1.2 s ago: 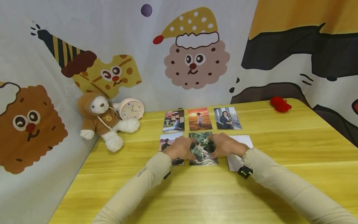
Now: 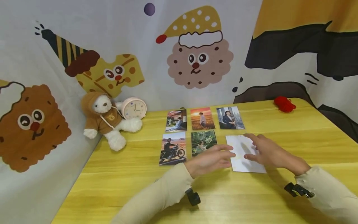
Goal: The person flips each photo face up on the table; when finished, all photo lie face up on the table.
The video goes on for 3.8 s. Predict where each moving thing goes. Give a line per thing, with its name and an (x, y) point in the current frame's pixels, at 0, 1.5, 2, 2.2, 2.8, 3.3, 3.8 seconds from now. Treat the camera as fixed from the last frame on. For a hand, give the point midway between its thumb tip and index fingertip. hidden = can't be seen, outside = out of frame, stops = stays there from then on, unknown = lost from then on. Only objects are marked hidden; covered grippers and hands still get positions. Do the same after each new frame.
photo of a muscular man in a gym: (246, 154) (239, 148) (237, 142) (237, 141) (240, 140) (241, 147) (239, 147)
left hand: (235, 152) (241, 137) (241, 144) (234, 142) (227, 138) (230, 151) (229, 152)
right hand: (244, 147) (240, 136) (247, 138) (249, 137) (253, 137) (251, 149) (248, 149)

